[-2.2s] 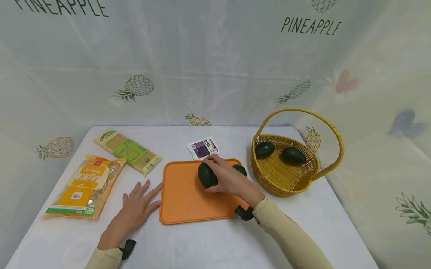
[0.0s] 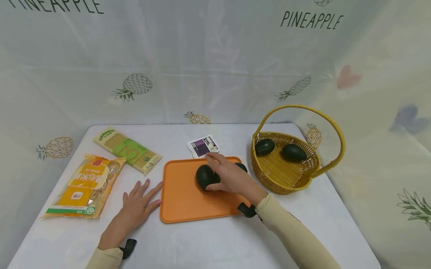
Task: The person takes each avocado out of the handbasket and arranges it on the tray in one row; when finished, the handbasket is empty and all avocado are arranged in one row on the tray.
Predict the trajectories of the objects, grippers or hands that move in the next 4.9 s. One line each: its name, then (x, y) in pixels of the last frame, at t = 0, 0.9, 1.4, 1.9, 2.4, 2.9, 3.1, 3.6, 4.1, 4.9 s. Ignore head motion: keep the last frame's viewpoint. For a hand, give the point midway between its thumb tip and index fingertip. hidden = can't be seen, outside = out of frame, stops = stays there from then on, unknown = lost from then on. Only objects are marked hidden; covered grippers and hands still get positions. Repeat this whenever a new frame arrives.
right hand: (206, 174) (241, 150) (256, 146) (266, 143) (269, 145) (267, 145) (266, 145) (262, 145) (262, 145) (265, 143)

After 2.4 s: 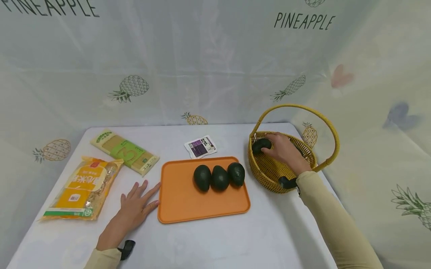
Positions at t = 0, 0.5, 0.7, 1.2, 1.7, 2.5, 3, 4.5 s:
dark green avocado: (261, 146) (261, 146) (261, 145) (259, 145) (259, 145) (261, 143) (260, 141) (220, 150)
right hand: (266, 144) (264, 144) (263, 144) (259, 145) (259, 145) (262, 142) (260, 140) (218, 150)

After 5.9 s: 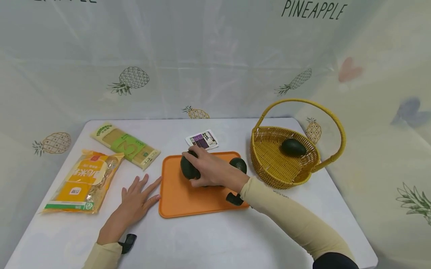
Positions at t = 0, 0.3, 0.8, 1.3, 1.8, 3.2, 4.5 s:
dark green avocado: (190, 165) (188, 167) (184, 169) (184, 171) stops
right hand: (186, 169) (183, 170) (180, 173) (181, 176) (181, 180) (184, 176) (211, 157)

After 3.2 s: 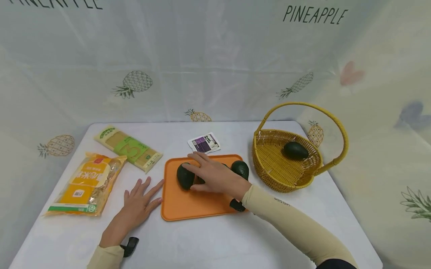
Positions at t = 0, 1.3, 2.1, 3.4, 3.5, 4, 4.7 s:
right hand: (186, 179) (213, 160) (235, 154) (271, 143) (273, 143) (281, 146) (288, 152)

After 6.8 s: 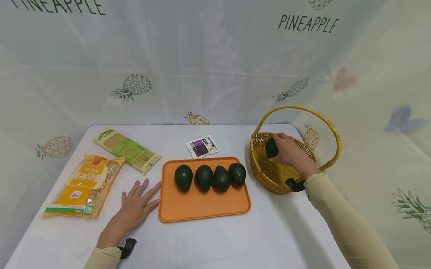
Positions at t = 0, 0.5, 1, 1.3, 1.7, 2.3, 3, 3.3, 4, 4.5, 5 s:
dark green avocado: (272, 148) (265, 148) (263, 148) (261, 148) (258, 148) (248, 148) (240, 149) (236, 149) (230, 149) (225, 151) (218, 154)
right hand: (274, 148) (267, 146) (264, 147) (262, 147) (259, 147) (250, 148) (241, 148) (237, 148) (230, 150) (225, 151) (217, 155)

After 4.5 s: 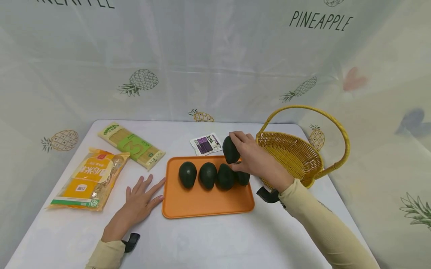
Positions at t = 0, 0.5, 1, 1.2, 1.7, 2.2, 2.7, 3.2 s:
dark green avocado: (231, 149) (223, 152) (211, 157) (206, 159) (195, 161) (182, 164) (173, 166) (170, 172)
right hand: (231, 150) (223, 153) (210, 158) (204, 161) (192, 163) (179, 165) (170, 167) (165, 175)

